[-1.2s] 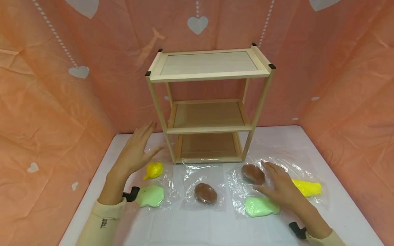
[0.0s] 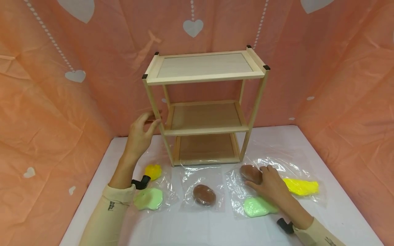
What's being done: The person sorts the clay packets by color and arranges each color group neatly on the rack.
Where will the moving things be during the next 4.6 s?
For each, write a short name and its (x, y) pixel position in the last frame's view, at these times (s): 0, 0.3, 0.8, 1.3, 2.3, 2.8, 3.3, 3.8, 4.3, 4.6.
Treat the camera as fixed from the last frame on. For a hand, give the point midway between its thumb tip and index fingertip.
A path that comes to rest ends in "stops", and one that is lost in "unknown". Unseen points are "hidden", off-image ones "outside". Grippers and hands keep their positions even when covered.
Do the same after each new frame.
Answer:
brown clay packet: (251, 174) (251, 174) (252, 174) (253, 174) (266, 160) (279, 144) (294, 125) (303, 103) (307, 78) (302, 65)
right hand: (250, 178) (252, 179) (252, 179) (253, 179) (267, 164) (280, 148) (294, 129) (306, 108) (310, 82) (305, 68)

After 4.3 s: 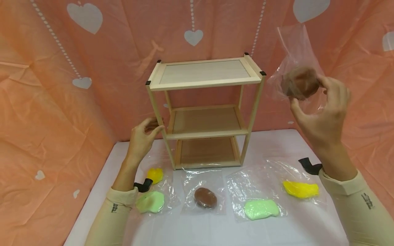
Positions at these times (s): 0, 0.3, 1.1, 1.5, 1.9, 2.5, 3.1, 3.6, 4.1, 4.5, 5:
brown clay packet: (300, 83) (295, 71) (256, 54) (232, 53) (209, 53) (192, 56) (184, 62) (181, 67) (180, 69) (181, 73) (181, 73)
right hand: (303, 86) (297, 73) (259, 57) (234, 57) (212, 55) (193, 59) (184, 63) (182, 68) (183, 75) (182, 64) (190, 62)

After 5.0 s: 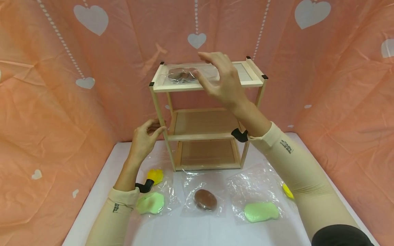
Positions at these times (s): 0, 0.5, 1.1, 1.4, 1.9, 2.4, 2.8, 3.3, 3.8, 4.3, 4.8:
brown clay packet: (206, 200) (206, 200) (206, 200) (206, 200) (206, 200) (206, 200) (206, 200) (206, 199) (206, 199) (208, 199) (211, 193)
right hand: (193, 64) (207, 90) (208, 137) (209, 154) (209, 173) (208, 187) (206, 195) (206, 200) (205, 204) (208, 202) (211, 196)

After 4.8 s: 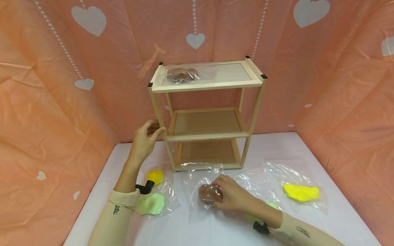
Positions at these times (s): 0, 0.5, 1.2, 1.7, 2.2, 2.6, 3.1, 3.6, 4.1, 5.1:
brown clay packet: (211, 193) (213, 185) (220, 170) (228, 160) (237, 144) (238, 125) (237, 106) (238, 85) (237, 68) (231, 64)
right hand: (211, 196) (214, 187) (223, 172) (230, 160) (241, 144) (242, 127) (242, 107) (243, 87) (240, 69) (233, 64)

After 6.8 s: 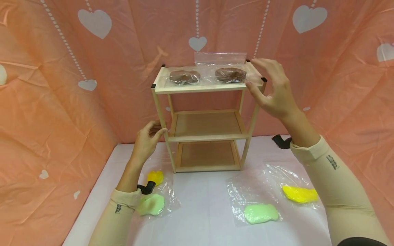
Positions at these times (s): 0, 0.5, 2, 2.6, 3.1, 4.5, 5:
oblong green clay packet: (261, 213) (261, 213) (261, 213) (261, 213) (261, 213) (259, 211) (252, 208)
right hand: (247, 72) (260, 93) (252, 169) (253, 195) (258, 207) (259, 215) (253, 211)

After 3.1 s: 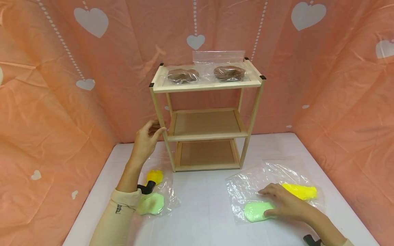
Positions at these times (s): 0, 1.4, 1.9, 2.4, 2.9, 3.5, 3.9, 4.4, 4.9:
oblong green clay packet: (260, 211) (259, 210) (251, 206) (241, 195) (234, 178) (229, 164) (232, 144) (231, 121) (234, 110)
right hand: (258, 205) (258, 213) (252, 209) (244, 197) (235, 180) (235, 162) (238, 143) (238, 121) (240, 111)

